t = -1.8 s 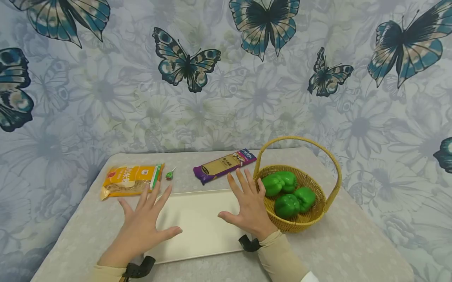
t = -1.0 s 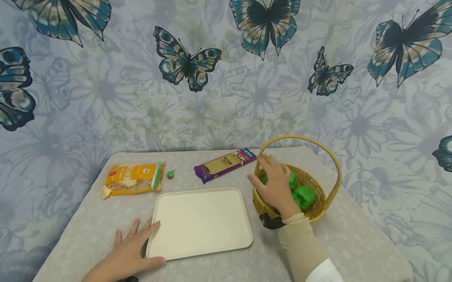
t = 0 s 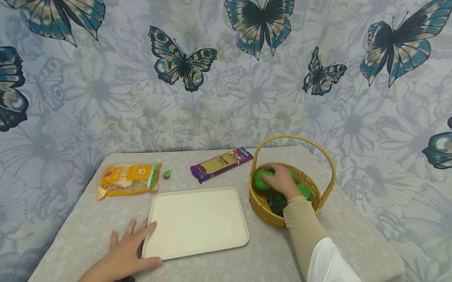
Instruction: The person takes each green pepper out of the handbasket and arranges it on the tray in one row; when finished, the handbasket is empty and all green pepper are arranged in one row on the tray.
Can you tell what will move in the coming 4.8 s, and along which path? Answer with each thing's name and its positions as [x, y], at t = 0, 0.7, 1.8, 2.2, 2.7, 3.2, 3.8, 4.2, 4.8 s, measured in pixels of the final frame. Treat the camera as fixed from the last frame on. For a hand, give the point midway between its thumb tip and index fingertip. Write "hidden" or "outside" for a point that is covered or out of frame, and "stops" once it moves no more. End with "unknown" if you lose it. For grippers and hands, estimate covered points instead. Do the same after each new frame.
right hand: [255, 172] [266, 162] [258, 168] [258, 168] [255, 171] [256, 173] [256, 172] [259, 167] [259, 165]

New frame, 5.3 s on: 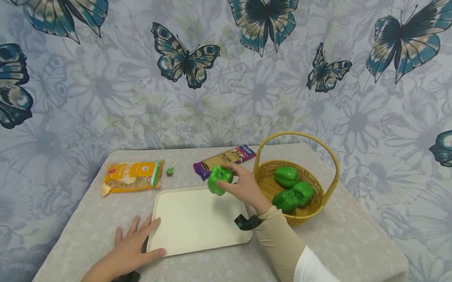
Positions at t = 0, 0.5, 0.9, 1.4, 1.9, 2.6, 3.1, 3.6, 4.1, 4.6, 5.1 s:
green bell pepper: [220, 180] [178, 190] [164, 194] stops
green bell pepper: [286, 176] [286, 176] [286, 176] [286, 176] [286, 176] [286, 176] [287, 177] [281, 179] [275, 180] [275, 180] [271, 180]
right hand: [213, 174] [170, 187] [155, 190] [153, 190] [181, 178] [272, 156] [279, 163] [272, 169] [266, 172] stops

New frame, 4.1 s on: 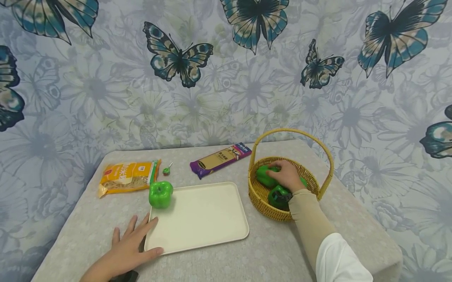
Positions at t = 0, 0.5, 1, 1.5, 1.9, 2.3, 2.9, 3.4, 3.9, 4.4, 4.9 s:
green bell pepper: [268, 175] [267, 175] [264, 174] [264, 176] [264, 175] [265, 175] [265, 175] [265, 173] [268, 167] [225, 183] [187, 194]
right hand: [261, 169] [262, 169] [261, 168] [259, 169] [256, 169] [256, 169] [256, 169] [258, 167] [261, 160] [218, 177] [178, 189]

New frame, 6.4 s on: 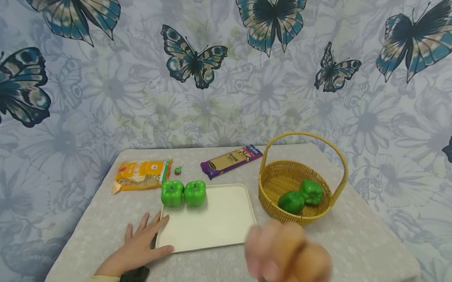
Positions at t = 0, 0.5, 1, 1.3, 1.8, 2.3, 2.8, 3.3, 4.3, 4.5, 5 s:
dark green bell pepper: [291, 202] [291, 202] [291, 202] [291, 202] [291, 202] [291, 202] [291, 202] [291, 202] [285, 193] [282, 189] [282, 184]

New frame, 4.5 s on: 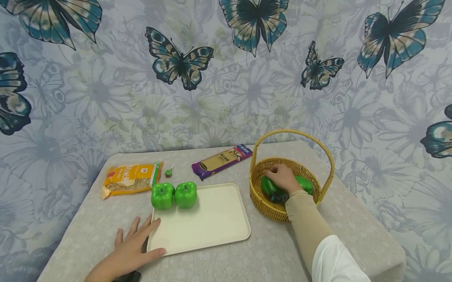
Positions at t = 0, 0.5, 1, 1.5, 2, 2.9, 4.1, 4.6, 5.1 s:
dark green bell pepper: [270, 186] [270, 182] [269, 181] [271, 182] [270, 182] [268, 177] [212, 191] stops
right hand: [260, 174] [261, 169] [263, 169] [262, 169] [258, 174] [258, 170] [202, 187] [198, 189] [202, 187]

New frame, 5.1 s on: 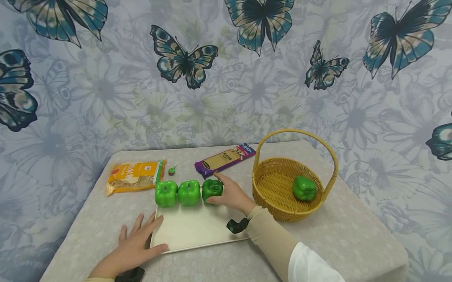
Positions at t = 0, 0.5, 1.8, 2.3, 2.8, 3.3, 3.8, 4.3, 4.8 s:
green bell pepper: [304, 188] [304, 188] [291, 185] [286, 181] [282, 180] [283, 179] [283, 181] [269, 171] [237, 186]
right hand: [206, 186] [253, 165] [280, 175] [275, 171] [276, 169] [274, 171] [272, 173] [262, 168] [231, 184]

